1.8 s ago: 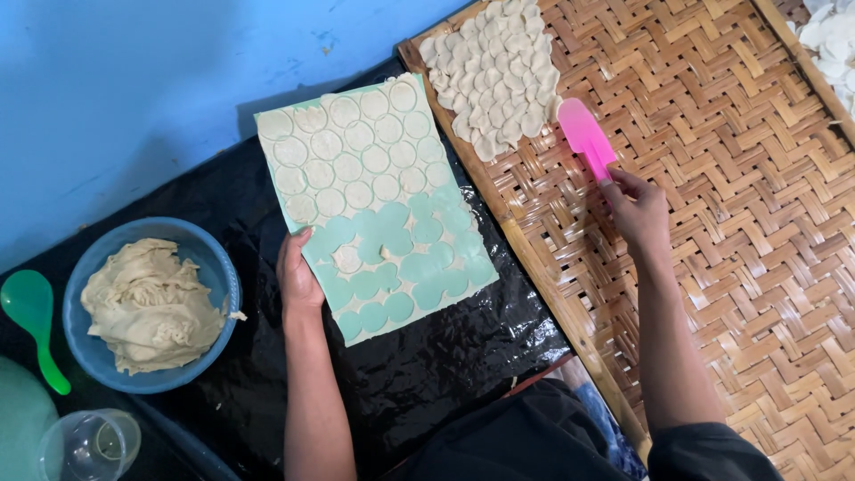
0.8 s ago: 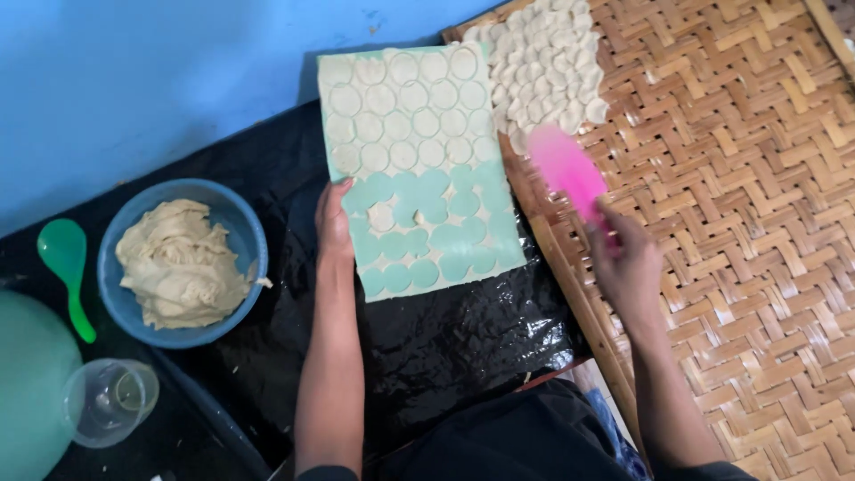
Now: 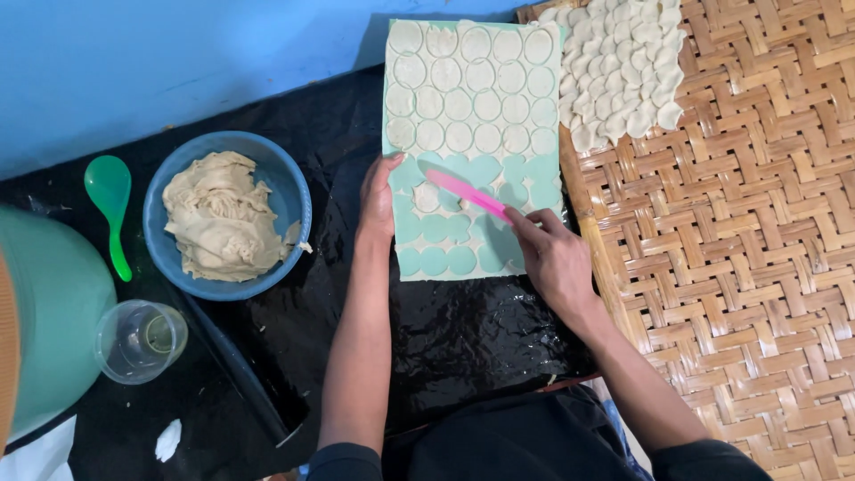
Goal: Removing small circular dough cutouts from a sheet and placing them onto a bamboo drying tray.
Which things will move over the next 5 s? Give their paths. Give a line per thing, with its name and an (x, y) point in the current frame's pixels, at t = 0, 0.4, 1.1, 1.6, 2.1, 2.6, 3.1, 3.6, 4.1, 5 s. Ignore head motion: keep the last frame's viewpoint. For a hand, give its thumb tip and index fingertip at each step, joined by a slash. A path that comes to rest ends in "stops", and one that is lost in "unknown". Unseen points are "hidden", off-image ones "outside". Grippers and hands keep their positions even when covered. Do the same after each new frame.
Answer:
pink spatula: (481, 200) (470, 207) (464, 192) (480, 203) (479, 205) (473, 211) (489, 208) (493, 222) (490, 205) (490, 208)
right hand: (517, 233)/(507, 208) (512, 237)/(500, 214) (495, 224)/(492, 201) (504, 238)/(503, 215) (503, 242)/(503, 220) (497, 245)/(496, 222) (513, 249)/(512, 225) (521, 257)/(519, 235) (516, 239)/(515, 218) (525, 245)/(517, 230)

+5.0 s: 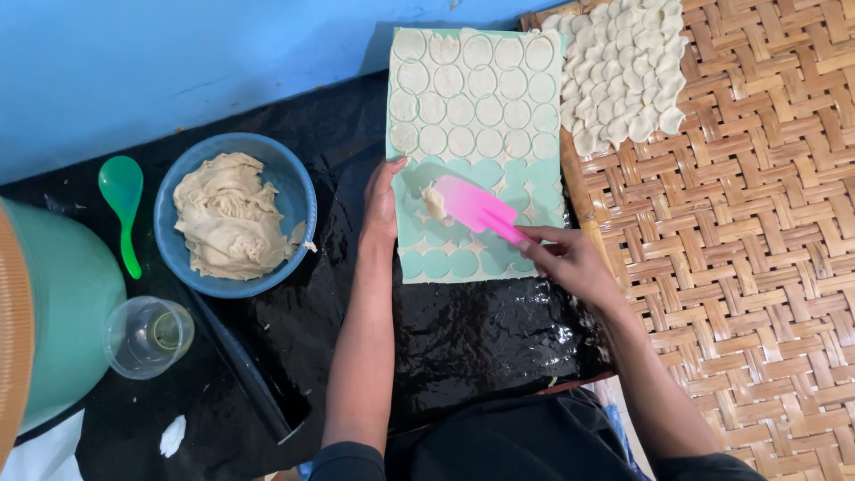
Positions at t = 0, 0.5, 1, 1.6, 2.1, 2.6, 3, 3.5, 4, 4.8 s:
green sheet with dough circles: (474, 156) (469, 162) (470, 162) (469, 163) (520, 170) (519, 166) (526, 165) (521, 168) (521, 174) (524, 177)
pink spatula: (490, 212) (714, 163) (704, 176) (714, 190) (660, 200) (658, 211) (664, 225) (670, 234) (655, 223) (649, 220)
round dough cutout: (434, 202) (683, 112) (676, 125) stops
left hand: (398, 162)/(408, 153) (398, 164)/(411, 155) (397, 164)/(410, 154) (395, 166)/(412, 153) (445, 156)/(461, 144) (449, 152)/(467, 137) (453, 150)/(472, 132) (451, 150)/(470, 131) (450, 158)/(467, 138) (452, 160)/(466, 142)
right hand: (525, 249)/(517, 235) (713, 205)/(716, 193) (707, 217)/(717, 203) (712, 243)/(726, 224) (664, 250)/(677, 230) (660, 261)/(670, 242) (654, 272)/(670, 254) (658, 281)/(676, 265) (649, 269)/(664, 251) (650, 264)/(658, 248)

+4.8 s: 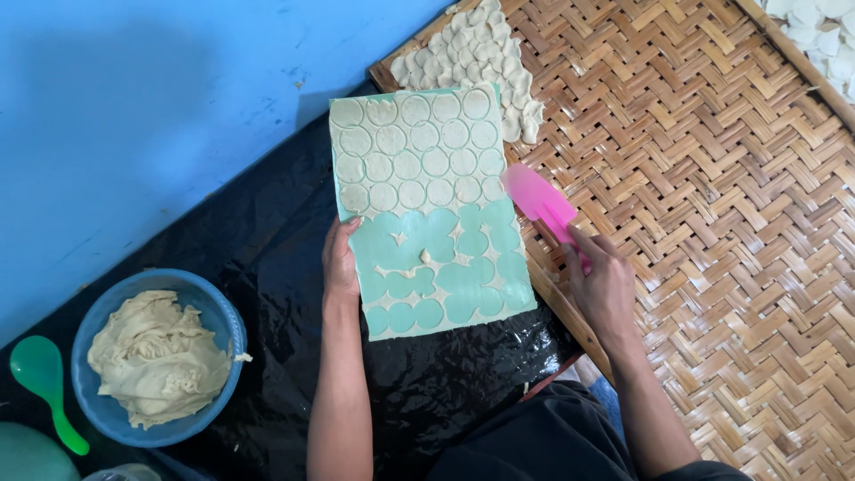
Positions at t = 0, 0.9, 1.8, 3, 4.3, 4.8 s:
pink spatula: (549, 208) (552, 206) (547, 204) (603, 139) (513, 203) (519, 207)
round dough cutout: (493, 187) (493, 187) (502, 179) (543, 124) stops
round dough cutout: (468, 188) (468, 188) (468, 188) (468, 188) (461, 188) (451, 195)
right hand: (566, 247)/(567, 230) (574, 242)/(574, 225) (576, 243)/(567, 229) (613, 186)/(618, 168) (546, 238)/(543, 219) (557, 244)/(546, 231)

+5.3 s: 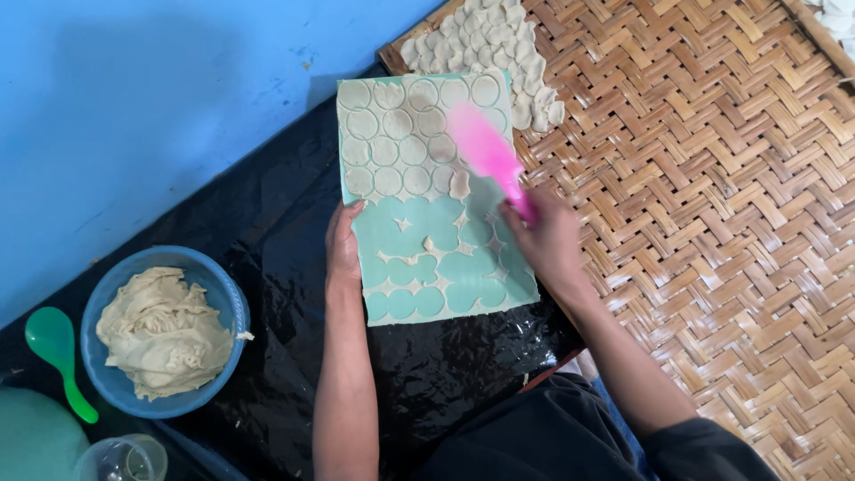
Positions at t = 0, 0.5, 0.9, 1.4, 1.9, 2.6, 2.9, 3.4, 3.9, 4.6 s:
pink spatula: (493, 156) (431, 151) (533, 169) (530, 179) (530, 178) (545, 168) (557, 188) stops
right hand: (503, 208)/(521, 212) (458, 196)/(473, 191) (552, 211)/(556, 202) (552, 221)/(553, 203) (552, 225)/(550, 200) (562, 217)/(563, 194) (573, 234)/(575, 212) (580, 236)/(578, 216) (577, 235)/(579, 214) (576, 231)/(576, 209)

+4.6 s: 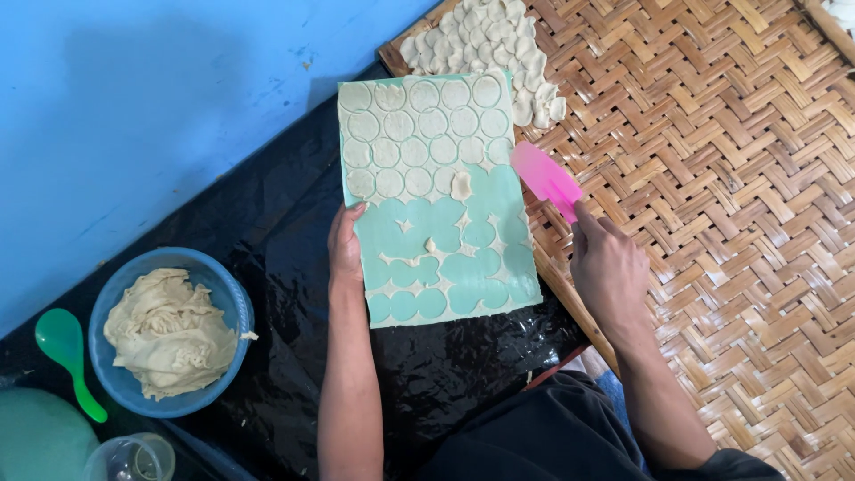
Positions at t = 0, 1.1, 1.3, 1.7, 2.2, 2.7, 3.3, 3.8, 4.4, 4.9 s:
pink spatula: (554, 183) (557, 182) (557, 176) (557, 173) (555, 166) (547, 162) (547, 163) (577, 146) (608, 120) (546, 157)
round dough cutout: (500, 151) (500, 151) (500, 151) (500, 151) (500, 151) (496, 148) (498, 147) (547, 98) (561, 94) (564, 91)
right hand: (578, 226)/(578, 204) (581, 226)/(578, 204) (578, 219)/(576, 199) (581, 217)/(576, 194) (580, 212)/(574, 188) (576, 201)/(570, 183) (581, 197)/(574, 180) (601, 189)/(590, 176) (626, 152)/(626, 138) (573, 205)/(575, 179)

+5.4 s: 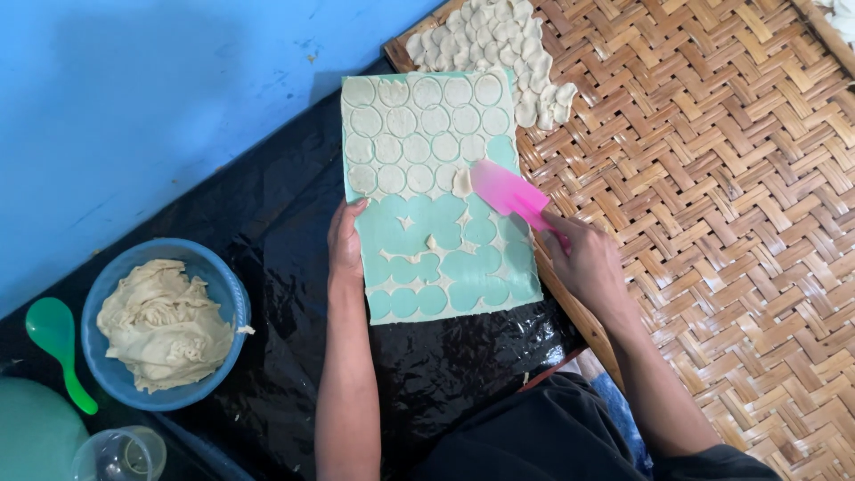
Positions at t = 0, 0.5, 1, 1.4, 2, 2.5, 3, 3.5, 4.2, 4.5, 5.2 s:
pink spatula: (521, 199) (516, 200) (499, 151) (440, 160) (450, 152) (448, 204) (543, 103) (580, 16) (567, 17) (560, 31) (569, 30)
right hand: (546, 235)/(546, 216) (542, 234)/(541, 215) (503, 202)/(514, 189) (481, 191)/(471, 168) (477, 189)/(479, 172) (489, 217)/(485, 200) (551, 148)/(555, 137) (578, 69)/(581, 64) (573, 68)/(579, 58) (571, 74)/(574, 61) (584, 76)/(594, 61)

